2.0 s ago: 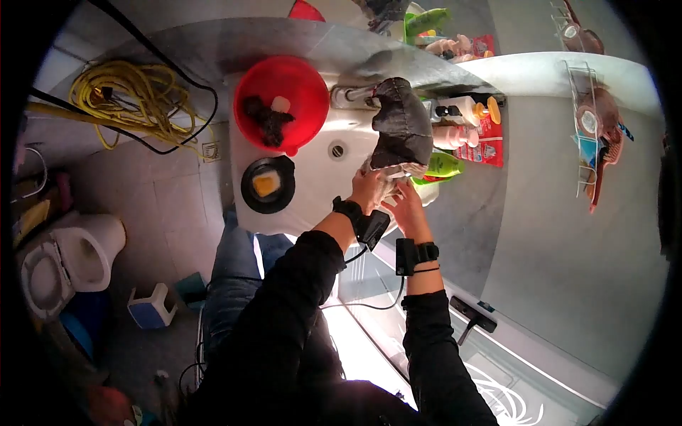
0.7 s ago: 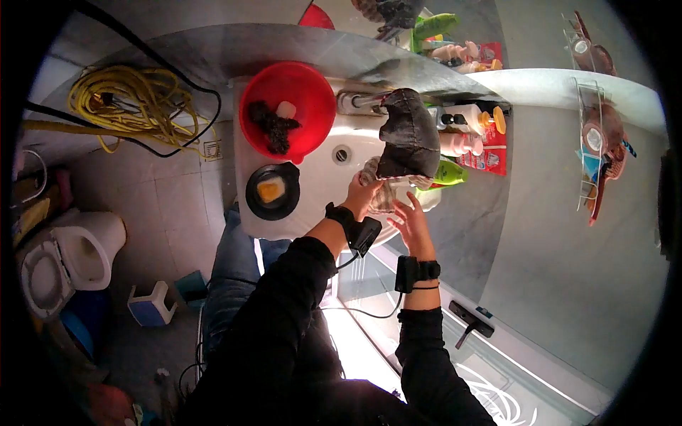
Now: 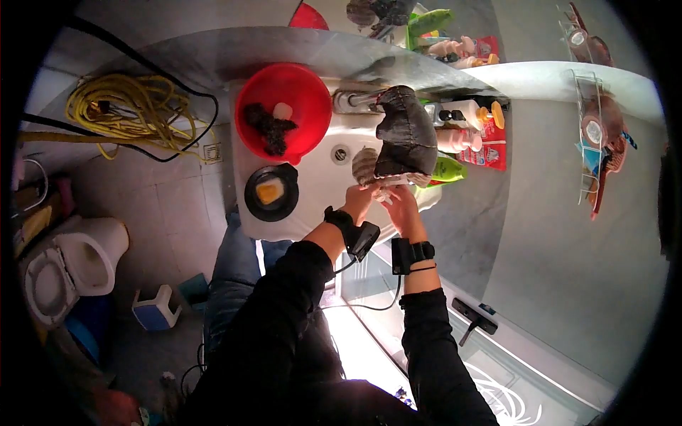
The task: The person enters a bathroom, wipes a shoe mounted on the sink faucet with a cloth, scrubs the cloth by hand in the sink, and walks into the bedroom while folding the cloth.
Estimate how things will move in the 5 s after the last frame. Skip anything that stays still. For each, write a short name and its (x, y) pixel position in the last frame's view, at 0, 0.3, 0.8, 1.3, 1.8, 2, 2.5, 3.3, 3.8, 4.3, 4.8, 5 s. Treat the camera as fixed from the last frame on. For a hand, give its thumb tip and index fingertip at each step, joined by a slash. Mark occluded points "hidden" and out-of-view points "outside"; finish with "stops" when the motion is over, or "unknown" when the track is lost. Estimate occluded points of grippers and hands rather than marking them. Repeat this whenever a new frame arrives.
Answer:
striped brown and beige cloth: (371, 176) (370, 178) (387, 191) (384, 194) (390, 195) (386, 196) (391, 196) (395, 193) (394, 195) (386, 196) stops
left hand: (380, 184)/(381, 185) (385, 191)/(384, 190) (377, 174)/(378, 179) (378, 189)/(375, 180) (385, 194)/(385, 187) (375, 182)/(373, 182) (382, 190)/(377, 175) (393, 185)/(392, 182) (386, 181)/(380, 173) (379, 183)/(373, 172) (368, 188)/(361, 170) (370, 191)/(365, 162)
right hand: (392, 189)/(391, 178) (388, 191)/(387, 180) (395, 203)/(399, 192) (394, 201)/(400, 189) (392, 192)/(390, 183) (395, 196)/(397, 185) (403, 196)/(403, 185) (392, 188)/(400, 178) (409, 190)/(408, 180) (402, 189)/(391, 187) (397, 189)/(394, 179) (396, 193)/(395, 182)

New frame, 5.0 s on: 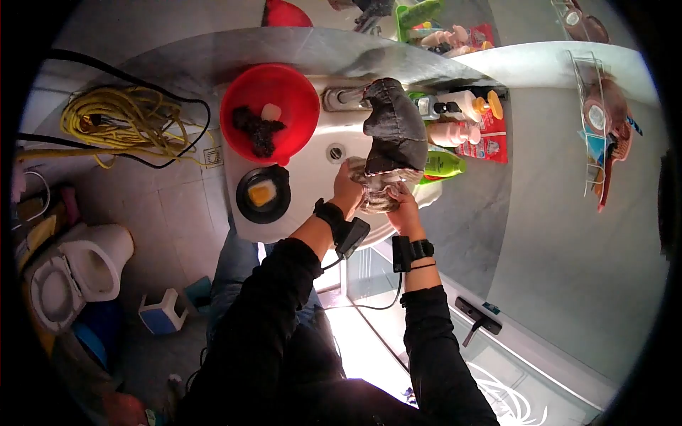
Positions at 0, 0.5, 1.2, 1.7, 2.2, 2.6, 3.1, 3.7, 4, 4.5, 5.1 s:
left hand: (364, 189)/(358, 160) (384, 172)/(374, 159) (381, 183)/(377, 169) (375, 187)/(379, 177) (378, 192)/(373, 177) (386, 182)/(377, 166) (376, 178)/(375, 173) (388, 183)/(391, 177) (381, 192)/(387, 178) (376, 191)/(382, 179) (381, 196)/(389, 186)
right hand: (391, 190)/(390, 179) (384, 194)/(383, 186) (397, 183)/(391, 180) (384, 193)/(387, 180) (385, 194)/(388, 183) (390, 193)/(398, 178) (391, 190)/(391, 179) (379, 203)/(383, 182) (385, 200)/(383, 184) (386, 199)/(385, 189) (397, 181)/(381, 182)

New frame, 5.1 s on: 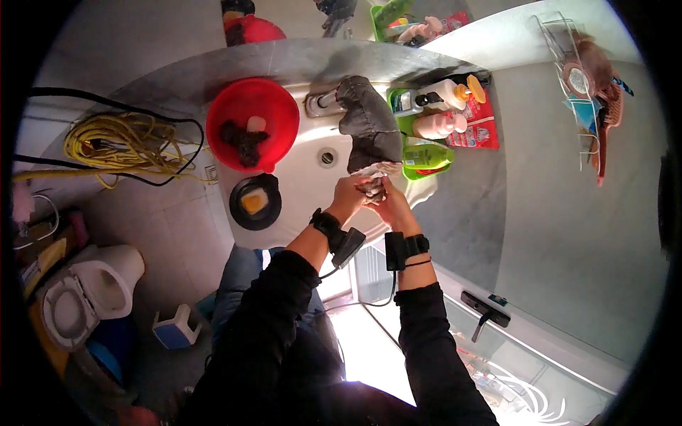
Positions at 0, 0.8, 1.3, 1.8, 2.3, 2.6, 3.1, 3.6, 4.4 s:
left hand: (369, 194)/(376, 183) (373, 185)/(381, 176) (362, 183)/(362, 181) (370, 180)/(371, 176) (369, 178)/(371, 170) (361, 180)/(365, 173) (359, 171)/(360, 172) (362, 183)/(362, 172) (361, 193)/(371, 169)
right hand: (384, 177)/(369, 180) (374, 190)/(375, 174) (375, 193)/(378, 177) (374, 192)/(379, 178) (388, 184)/(394, 171) (384, 178)/(388, 170) (366, 188)/(374, 175) (395, 182)/(385, 180) (383, 185)/(379, 175)

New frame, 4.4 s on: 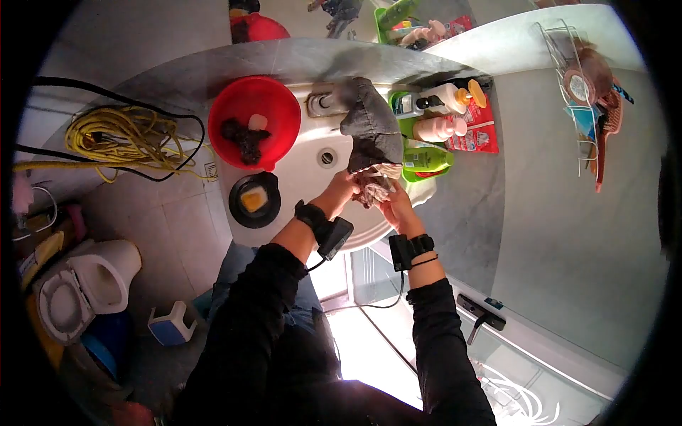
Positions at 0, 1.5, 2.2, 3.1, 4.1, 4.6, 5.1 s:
striped brown and beige cloth: (372, 190) (368, 191) (373, 191) (371, 191) (388, 188) (376, 193) (369, 197)
left hand: (360, 193)/(371, 170) (356, 197)/(360, 174) (349, 197)/(348, 184) (367, 187)/(372, 189) (380, 187)/(387, 168) (378, 176)/(384, 170) (365, 202)/(380, 184)
right hand: (382, 187)/(378, 176) (382, 195)/(379, 180) (388, 195)/(395, 178) (377, 187)/(379, 186) (405, 190)/(400, 178) (380, 200)/(378, 185) (391, 180)/(374, 176)

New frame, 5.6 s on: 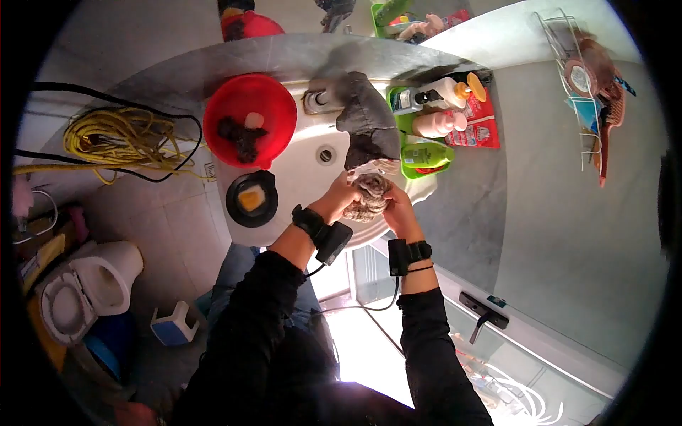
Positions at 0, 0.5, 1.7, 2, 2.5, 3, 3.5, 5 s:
striped brown and beige cloth: (367, 198) (367, 197) (355, 203) (355, 201) (332, 204) (329, 199) (319, 192) (314, 185)
left hand: (361, 201)/(365, 174) (360, 199)/(372, 179) (357, 189)/(361, 189) (354, 189)/(360, 191) (325, 190)/(328, 189) (317, 189)/(321, 187) (304, 184)/(309, 181) (300, 177)/(304, 172)
right hand: (386, 192)/(375, 177) (383, 195)/(384, 174) (364, 210)/(355, 197) (363, 213)/(356, 199) (411, 190)/(409, 173) (413, 153)/(397, 133) (377, 133)/(367, 126) (352, 106)/(348, 107)

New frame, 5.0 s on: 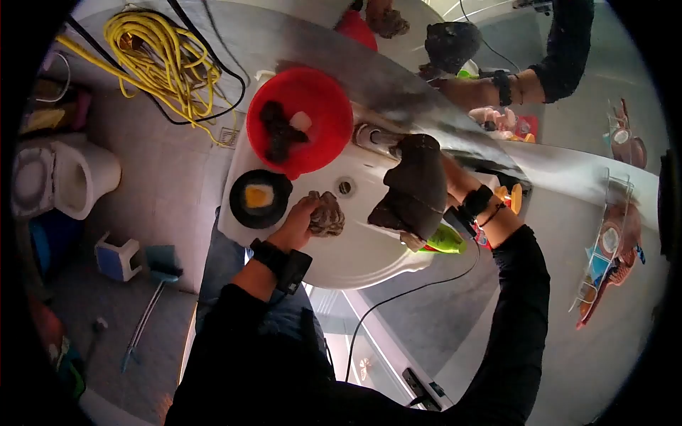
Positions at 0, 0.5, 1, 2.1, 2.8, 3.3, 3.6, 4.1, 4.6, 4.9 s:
striped brown and beige cloth: (327, 215) (328, 217) (332, 231) (341, 246) (338, 244) (348, 242) (350, 249) (341, 250) (339, 244) (338, 241)
left hand: (317, 202)/(323, 198) (320, 204)/(325, 201) (324, 208)/(333, 211) (354, 225)/(361, 243) (349, 227)/(351, 233) (351, 218)/(359, 226) (353, 228)/(363, 229) (354, 226)/(360, 238) (349, 226)/(354, 235) (346, 228)/(351, 233)
right hand: (407, 165)/(402, 162) (409, 174)/(405, 164) (484, 269)/(495, 247) (334, 262)/(352, 240) (346, 251)/(347, 238) (327, 251)/(369, 240) (333, 251)/(370, 237) (332, 259)/(350, 237) (335, 250)/(346, 235) (337, 244)/(342, 233)

